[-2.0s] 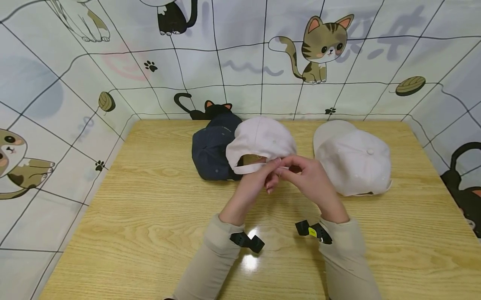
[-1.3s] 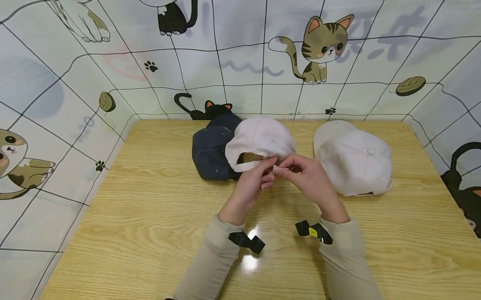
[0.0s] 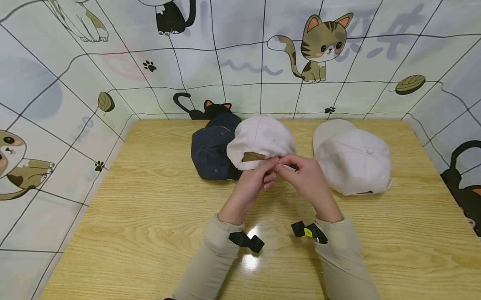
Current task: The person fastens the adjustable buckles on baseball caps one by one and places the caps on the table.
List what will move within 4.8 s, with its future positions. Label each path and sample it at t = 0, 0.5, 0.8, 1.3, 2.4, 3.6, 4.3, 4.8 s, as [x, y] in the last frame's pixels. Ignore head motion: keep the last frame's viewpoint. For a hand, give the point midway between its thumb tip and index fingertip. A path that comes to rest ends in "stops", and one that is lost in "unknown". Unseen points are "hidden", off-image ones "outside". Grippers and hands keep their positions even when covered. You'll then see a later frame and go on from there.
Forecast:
left hand: [280, 164] [274, 161] [279, 164] [265, 150] [279, 155] [280, 154] [281, 155] [282, 162]
right hand: [278, 166] [282, 168] [282, 165] [289, 161] [280, 158] [286, 158] stops

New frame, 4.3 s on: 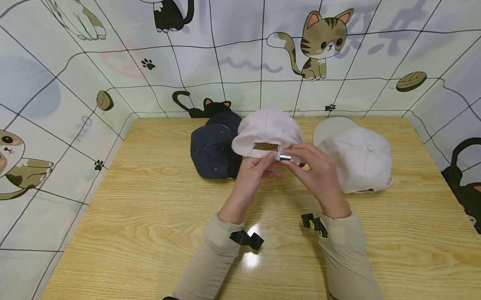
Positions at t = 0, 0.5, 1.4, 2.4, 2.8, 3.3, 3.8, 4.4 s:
left hand: [281, 153] [282, 161] [283, 164] [259, 145] [243, 147] [246, 138] [290, 154] [288, 161]

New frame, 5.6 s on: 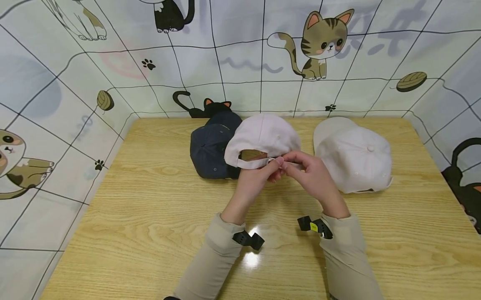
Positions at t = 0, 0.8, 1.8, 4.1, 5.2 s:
pale pink baseball cap with COLORADO lettering: [263, 140] [261, 140] [262, 135] [288, 149] [281, 156]
left hand: [285, 163] [283, 162] [274, 152] [253, 143] [259, 150]
right hand: [284, 164] [291, 160] [293, 150] [324, 142] [305, 150]

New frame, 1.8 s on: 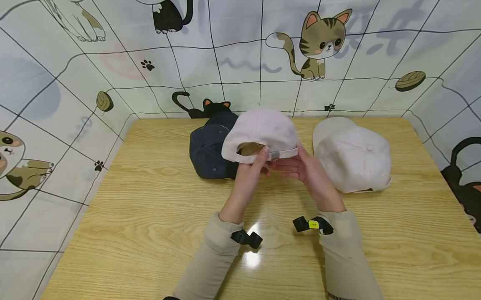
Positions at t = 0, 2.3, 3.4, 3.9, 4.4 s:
pale pink baseball cap with COLORADO lettering: [261, 135] [287, 148] [280, 156] [276, 156] hidden
left hand: [273, 152] [252, 143] [258, 150] [255, 150] unknown
right hand: [291, 150] [323, 142] [305, 150] [305, 148] unknown

